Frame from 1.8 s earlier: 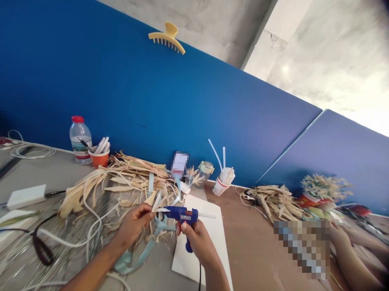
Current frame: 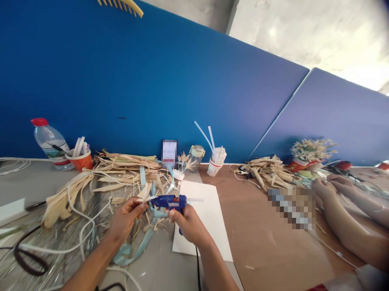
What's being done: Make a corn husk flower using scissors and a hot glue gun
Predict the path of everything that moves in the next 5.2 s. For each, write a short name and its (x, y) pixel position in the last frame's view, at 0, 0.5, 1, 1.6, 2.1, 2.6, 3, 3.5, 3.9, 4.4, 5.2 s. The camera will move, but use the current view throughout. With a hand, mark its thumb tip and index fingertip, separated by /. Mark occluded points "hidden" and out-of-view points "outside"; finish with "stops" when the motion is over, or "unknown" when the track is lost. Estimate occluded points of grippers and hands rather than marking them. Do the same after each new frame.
blue hot glue gun: (171, 202) (172, 202) (171, 202) (171, 202) (186, 193) (200, 210) stops
small bunch of corn husk petals: (145, 196) (145, 196) (145, 195) (145, 194) (146, 195) (144, 197) (146, 195) (154, 201) stops
left hand: (147, 204)/(144, 205) (148, 205)/(144, 204) (146, 204)/(143, 203) (147, 203)/(143, 203) (148, 203)/(144, 204) (147, 204)/(145, 206) (146, 203)/(147, 204) (151, 206)/(150, 208) (152, 207)/(151, 208) (152, 208)/(152, 210) (152, 208)/(154, 207)
right hand: (171, 210)/(173, 219) (172, 210)/(173, 218) (171, 210)/(170, 217) (171, 210)/(170, 218) (186, 194)/(182, 202) (200, 206)/(199, 209) (204, 213)/(205, 227) (154, 204)/(152, 205) stops

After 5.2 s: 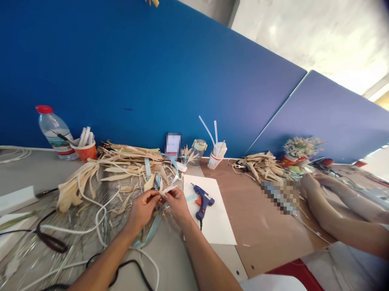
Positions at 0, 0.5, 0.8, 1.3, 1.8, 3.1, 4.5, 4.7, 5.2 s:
small bunch of corn husk petals: (164, 190) (167, 193) (167, 195) (169, 197) (165, 198) (168, 195) (167, 196) (168, 196) (164, 194)
left hand: (161, 195)/(162, 195) (161, 197)/(163, 196) (161, 198)/(163, 198) (164, 201)/(167, 202) (165, 202)/(173, 198) (167, 202)/(167, 205) (164, 197)/(167, 196) (164, 197)/(168, 197) (165, 197)/(162, 197)
right hand: (162, 193)/(162, 193) (183, 184)/(173, 193) (175, 192)/(177, 199) (177, 191)/(177, 198) (177, 192)/(177, 199) (180, 191)/(177, 197) (177, 191)/(174, 195) (177, 191)/(173, 194) (173, 189)/(168, 192)

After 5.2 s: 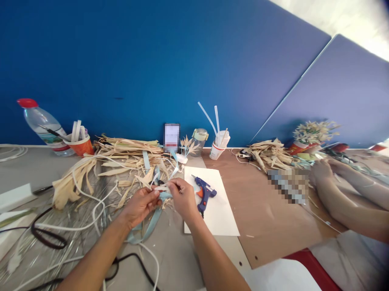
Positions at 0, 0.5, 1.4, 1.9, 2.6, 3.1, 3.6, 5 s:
left hand: (162, 192)/(160, 191) (160, 189)/(156, 192) (153, 183)/(156, 188) (161, 192)/(157, 196) (163, 197)/(159, 201) (158, 188)/(154, 193) (159, 189)/(155, 195) (160, 189)/(157, 196)
right hand: (170, 183)/(165, 186) (166, 185)/(161, 188) (172, 182)/(167, 185) (172, 186)/(168, 190) (167, 189)/(164, 191) (160, 192)/(162, 198) stops

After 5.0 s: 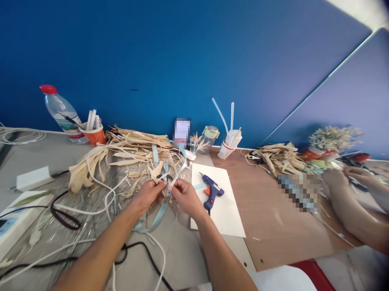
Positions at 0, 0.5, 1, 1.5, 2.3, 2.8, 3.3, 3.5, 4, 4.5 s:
small bunch of corn husk petals: (168, 185) (168, 185) (167, 187) (168, 183) (171, 181) (169, 179) (171, 175) stops
left hand: (169, 182)/(165, 189) (169, 183)/(165, 190) (169, 182)/(164, 189) (169, 181)/(164, 188) (173, 187)/(169, 191) (169, 181)/(170, 184) (170, 183)/(172, 183) (171, 184)/(172, 184) (173, 187)/(169, 186) (172, 187)/(169, 186)
right hand: (170, 188)/(173, 192) (170, 188)/(173, 194) (168, 187)/(172, 192) (172, 183)/(174, 188) (174, 180)/(176, 187) (178, 180)/(182, 186) (183, 177)/(185, 183) stops

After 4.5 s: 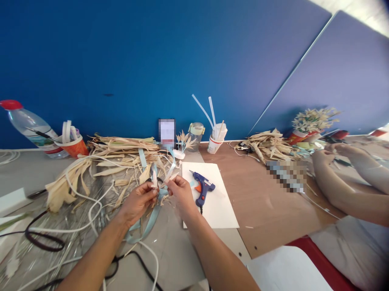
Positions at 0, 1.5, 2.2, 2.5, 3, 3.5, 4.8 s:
small bunch of corn husk petals: (157, 180) (161, 180) (160, 183) (160, 183) (162, 184) (162, 184) (162, 191)
left hand: (159, 191)/(156, 190) (159, 190)/(156, 189) (161, 192)/(158, 191) (160, 193)/(160, 187) (160, 195)/(160, 190) (161, 195)/(161, 192) (160, 205)/(160, 203)
right hand: (167, 179)/(171, 188) (167, 180)/(170, 188) (167, 180)/(170, 187) (167, 179)/(170, 187) (167, 180)/(171, 187) (166, 184)/(168, 189) (160, 192)/(167, 194)

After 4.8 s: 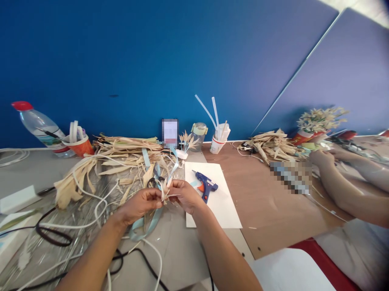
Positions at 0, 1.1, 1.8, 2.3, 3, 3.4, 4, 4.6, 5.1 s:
blue hot glue gun: (207, 184) (207, 184) (207, 184) (207, 184) (207, 184) (207, 184) (206, 186) (213, 175) (194, 171)
small bunch of corn husk petals: (165, 190) (166, 186) (166, 186) (165, 186) (164, 180) (157, 177) (158, 177) (157, 179) (157, 182)
left hand: (163, 204)/(163, 201) (164, 200)/(167, 194) (163, 198)/(165, 193) (163, 197)/(163, 195) (161, 190)/(162, 190) (157, 186)/(158, 187) (158, 187)/(159, 185) (157, 187)/(158, 187) (156, 186)/(156, 191)
right hand: (164, 191)/(170, 193) (165, 187)/(172, 191) (164, 185)/(170, 190) (164, 186)/(169, 189) (188, 170)/(186, 169) (216, 192)/(213, 193) (201, 190)/(206, 196) (218, 169)/(202, 175) (190, 181)/(185, 179)

